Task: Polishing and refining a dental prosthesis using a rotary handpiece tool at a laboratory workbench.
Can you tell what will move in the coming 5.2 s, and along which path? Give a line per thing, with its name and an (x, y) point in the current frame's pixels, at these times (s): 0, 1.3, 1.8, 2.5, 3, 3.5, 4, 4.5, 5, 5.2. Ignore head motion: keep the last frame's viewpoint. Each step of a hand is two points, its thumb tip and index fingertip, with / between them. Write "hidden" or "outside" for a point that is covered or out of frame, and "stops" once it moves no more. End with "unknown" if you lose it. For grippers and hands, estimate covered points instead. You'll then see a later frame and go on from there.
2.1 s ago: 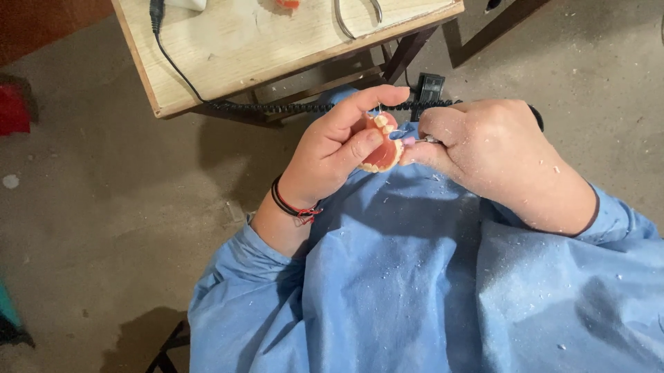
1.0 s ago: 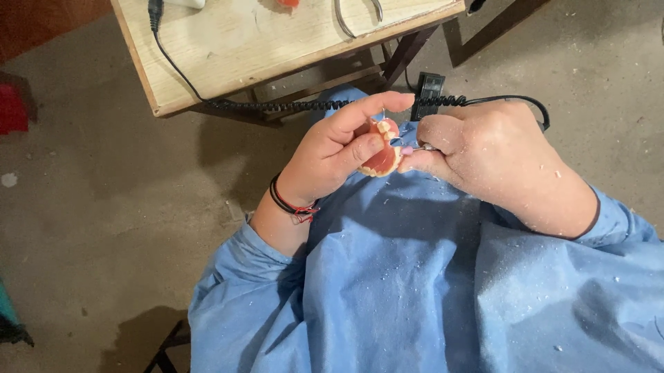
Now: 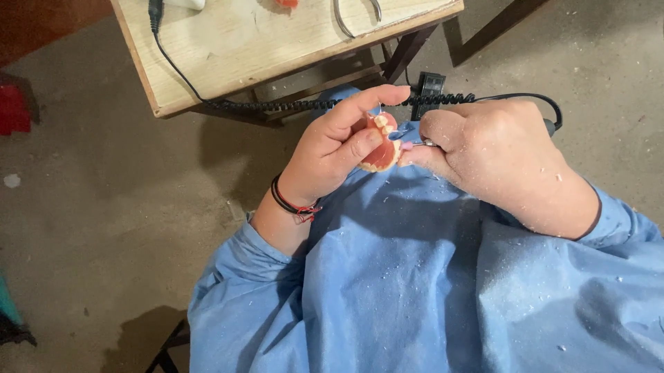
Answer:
pink denture with white teeth: (383, 147) (382, 151) (382, 150) (383, 146) (380, 138) (382, 135) stops
left hand: (378, 131)/(400, 94) (376, 135)/(396, 101) (377, 134)/(401, 97) (377, 131)/(393, 95) (370, 124)/(384, 89) (374, 123)/(385, 89) (370, 118)/(376, 85) (370, 121)/(375, 94) (373, 123)/(378, 97) (373, 120)/(380, 96)
right hand: (401, 151)/(457, 149) (400, 160)/(452, 146) (400, 158)/(452, 149) (401, 156)/(454, 147) (397, 151)/(451, 144) (399, 145)/(458, 142) (397, 141)/(457, 144) (402, 145)/(443, 139) (403, 148)/(435, 141) (403, 145)/(436, 140)

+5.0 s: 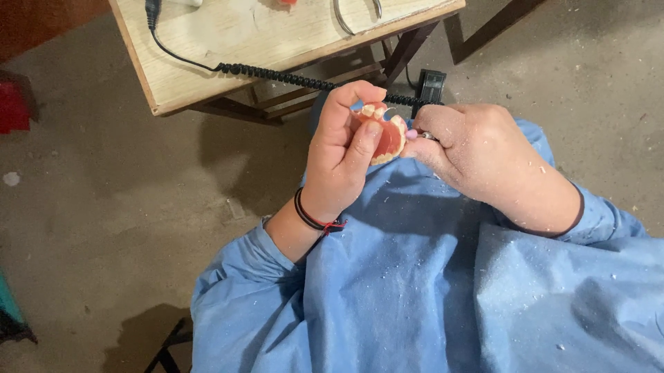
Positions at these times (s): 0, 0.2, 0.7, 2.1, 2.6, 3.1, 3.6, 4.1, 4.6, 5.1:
left hand: (374, 123)/(379, 96) (373, 119)/(381, 95) (372, 125)/(376, 95) (375, 123)/(380, 97) (382, 133)/(375, 106) (374, 136)/(373, 116) (370, 133)/(369, 110) (370, 129)/(369, 107) (370, 135)/(373, 113) (378, 133)/(367, 113)
right hand: (403, 147)/(436, 140) (403, 144)/(437, 140) (405, 144)/(441, 142) (407, 148)/(447, 142) (406, 141)/(446, 139) (399, 151)/(449, 144) stops

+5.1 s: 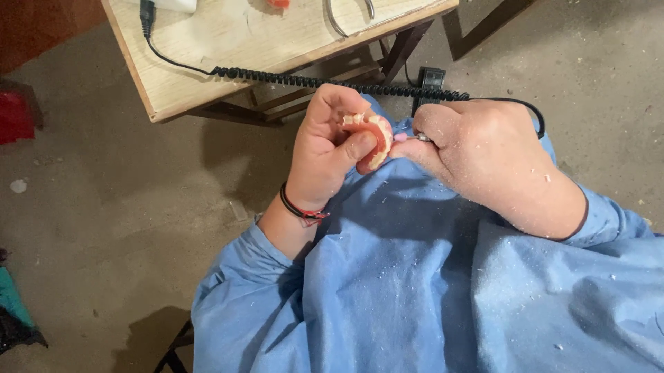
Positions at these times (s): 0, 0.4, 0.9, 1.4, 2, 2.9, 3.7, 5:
corded rotary handpiece with pink bur: (422, 137) (417, 139) (416, 137) (415, 138) (460, 125) (455, 112) (450, 145) (424, 142)
left hand: (374, 135)/(361, 114) (366, 139)/(371, 111) (367, 136)/(371, 107) (366, 135)/(368, 105) (378, 131)/(377, 107) (362, 131)/(372, 128) (373, 142)/(364, 148) (393, 146)/(390, 118)
right hand: (394, 147)/(446, 144) (392, 152)/(441, 146) (392, 147)/(439, 145) (393, 143)/(442, 146) (414, 122)/(407, 111) (420, 124)/(434, 109) (402, 175)/(404, 130) (399, 165)/(449, 145)

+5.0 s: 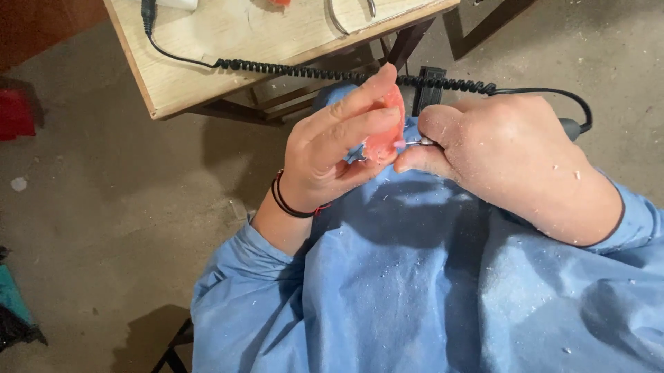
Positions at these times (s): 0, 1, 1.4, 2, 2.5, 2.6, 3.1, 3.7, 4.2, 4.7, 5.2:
pink denture with white teeth: (386, 128) (387, 135) (388, 133) (386, 136) (387, 136) (387, 136) (388, 138) (383, 130) (380, 131) (377, 126) (373, 120)
left hand: (396, 144)/(394, 115) (380, 135)/(398, 120) (383, 135)/(400, 116) (377, 133)/(402, 119) (378, 150)/(407, 122) (383, 147)/(408, 124) (381, 136)/(407, 119) (388, 129)/(395, 117) (383, 141)/(396, 114) (381, 130)/(385, 112) (384, 134)/(373, 106)
right hand: (401, 163)/(451, 143) (398, 161)/(456, 147) (398, 160)/(456, 146) (396, 161)/(459, 146) (391, 157)/(463, 154) (391, 159)/(460, 151) (391, 156)/(464, 150) (390, 150)/(462, 149) (388, 151)/(458, 147) (389, 152)/(455, 150) (392, 157)/(452, 133)

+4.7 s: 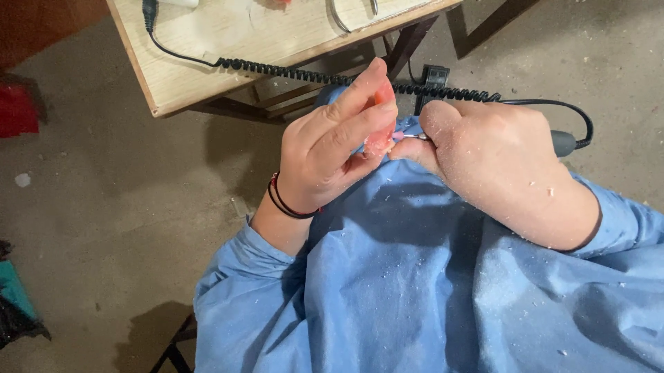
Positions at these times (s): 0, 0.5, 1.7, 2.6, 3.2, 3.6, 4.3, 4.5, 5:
pink denture with white teeth: (381, 123) (377, 117) (385, 120) (398, 129) (404, 135) (390, 139) (395, 148) (395, 147) (391, 138)
corded rotary handpiece with pink bur: (425, 136) (431, 126) (436, 136) (430, 139) (437, 134) (433, 133) (437, 143) (429, 144) (434, 149)
left hand: (384, 128)/(389, 109) (388, 132)/(377, 103) (393, 151)/(392, 92) (403, 154)/(410, 101) (401, 148)/(395, 121) (387, 127)/(391, 121) (391, 149)/(382, 117) (393, 146)/(393, 111) (388, 141)/(386, 102)
right hand: (393, 151)/(460, 148) (395, 155)/(457, 131) (409, 149)/(454, 131) (417, 167)/(421, 142) (420, 163)/(430, 135) (406, 155)/(419, 134) (412, 167)/(426, 149) (412, 167)/(421, 151) (417, 171)/(419, 156)

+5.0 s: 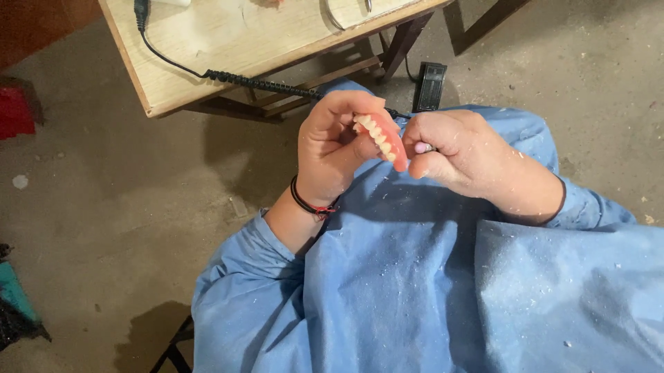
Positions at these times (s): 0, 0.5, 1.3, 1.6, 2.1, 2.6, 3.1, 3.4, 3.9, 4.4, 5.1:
pink denture with white teeth: (384, 138) (392, 134) (395, 131) (392, 129) (394, 128) (402, 134) (407, 146) (408, 153) (405, 141) (400, 135) (397, 133)
corded rotary handpiece with pink bur: (428, 148) (430, 145) (435, 152) (433, 139) (435, 146) (471, 126) (455, 127) (449, 132) (452, 131) (445, 125) (444, 133)
left hand: (381, 141)/(378, 102) (388, 138)/(375, 106) (405, 143)/(391, 107) (390, 138)/(377, 103) (389, 137)/(376, 102) (400, 149)/(411, 96) (399, 160)/(404, 141) (398, 166)/(400, 151) (394, 149)/(397, 138) (389, 135)/(389, 137) (389, 135)/(391, 132)
right hand: (411, 171)/(413, 156) (412, 173)/(412, 155) (413, 165)/(421, 152) (412, 166)/(425, 145) (412, 155)/(422, 136) (418, 140)/(417, 116) (431, 144)/(445, 130) (431, 153)/(442, 137) (434, 144)/(443, 133) (415, 144)/(447, 135) (421, 142)/(467, 143)

